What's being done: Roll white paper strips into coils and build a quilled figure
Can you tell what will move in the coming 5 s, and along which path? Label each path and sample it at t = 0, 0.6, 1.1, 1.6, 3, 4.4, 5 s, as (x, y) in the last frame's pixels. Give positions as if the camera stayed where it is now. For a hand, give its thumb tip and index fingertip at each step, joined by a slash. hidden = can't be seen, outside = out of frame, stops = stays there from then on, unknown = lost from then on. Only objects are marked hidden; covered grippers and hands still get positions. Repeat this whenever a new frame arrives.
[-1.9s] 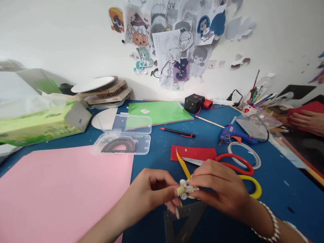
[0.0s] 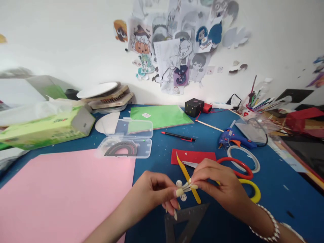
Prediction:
white quilled paper figure: (183, 190) (175, 189) (174, 191) (177, 190) stops
clear plastic hinged box: (129, 139) (129, 139) (129, 139) (129, 139) (129, 139) (138, 117) (149, 115)
left hand: (183, 189)/(180, 198) (154, 153)/(159, 167) (166, 193)/(174, 189) (163, 188)/(159, 189) (121, 149)/(119, 142) (125, 104)/(123, 100) (144, 123)/(144, 115)
right hand: (194, 180)/(192, 182) (183, 155)/(180, 154) (204, 140)/(203, 139) (184, 165)/(185, 164) (186, 167)/(186, 171) (187, 164)/(187, 169) (191, 160)/(190, 165)

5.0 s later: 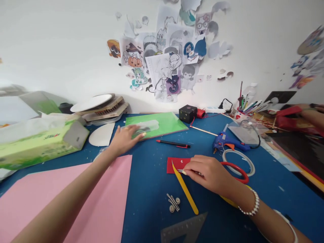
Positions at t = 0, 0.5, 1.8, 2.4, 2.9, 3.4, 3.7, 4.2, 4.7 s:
clear zip bag of white paper strips: (101, 154) (101, 154) (168, 173) (167, 177) (168, 171) (172, 178) (173, 178) (168, 169) (162, 166)
small white bead: hidden hidden hidden hidden hidden (186, 191) (183, 187) (180, 181) hidden
left hand: (140, 135)/(139, 127) (146, 137)/(145, 130) (169, 167)/(169, 164) (162, 170)/(163, 170) (170, 177)/(166, 183) (170, 179)/(171, 187) (170, 179)/(171, 184) (166, 169)/(170, 166) (163, 166)/(162, 161)
right hand: (186, 171)/(187, 176) (190, 164)/(188, 169) (174, 166)/(178, 170) (183, 163)/(183, 170) (176, 178)/(180, 182) (175, 178)/(179, 182) (181, 174)/(179, 174) (184, 169)/(182, 170) (179, 179)/(174, 179)

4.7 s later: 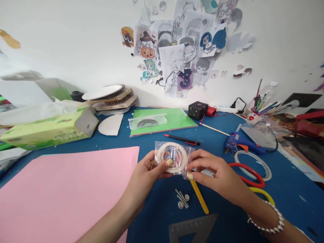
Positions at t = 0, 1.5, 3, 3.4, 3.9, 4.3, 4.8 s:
clear zip bag of white paper strips: (173, 159) (174, 159) (146, 157) stops
left hand: (174, 159)/(172, 154) (173, 159)/(173, 157) (184, 176)/(186, 185) (182, 192)/(188, 191) (177, 193)/(185, 192) (178, 191)/(186, 191) (176, 191)/(187, 190)
right hand: (190, 174)/(186, 174) (194, 162)/(194, 163) (189, 181)/(181, 172) (200, 164)/(193, 155) (204, 180)/(197, 175) (207, 186)/(196, 180) (207, 188)/(197, 184)

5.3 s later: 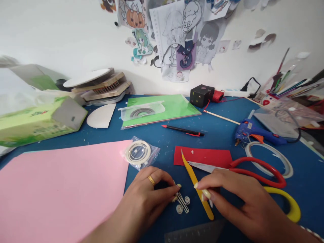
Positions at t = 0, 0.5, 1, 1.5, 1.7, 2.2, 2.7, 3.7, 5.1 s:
left hand: (173, 193)/(185, 190) (169, 192)/(184, 188) (169, 192)/(184, 188) (168, 192)/(184, 188) (169, 192)/(184, 188) (170, 192)/(184, 189) (169, 192)/(184, 189) (169, 197)/(182, 194) (185, 209)/(199, 203)
right hand: (211, 193)/(198, 191) (212, 194)/(199, 191) (211, 194)/(198, 192) (188, 226)/(188, 194) (189, 212)/(187, 199) (194, 203)/(187, 194) stops

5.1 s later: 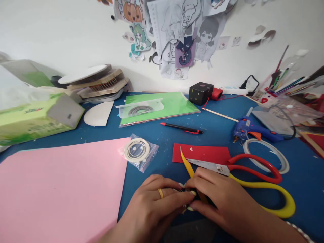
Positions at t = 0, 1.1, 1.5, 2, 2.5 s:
white quilled paper figure: hidden (187, 197) (184, 197) (183, 198) (182, 203)
small white bead: hidden (185, 206) (191, 212) (189, 205) (186, 196)
left hand: (184, 205)/(197, 199) (181, 202)/(191, 202) (173, 196)/(179, 191) (169, 195)/(173, 198) (183, 206)/(181, 196)
right hand: (193, 199)/(186, 193) (197, 200)/(188, 190) (198, 212)/(192, 211) (196, 204)/(190, 213) (187, 197)/(188, 200)

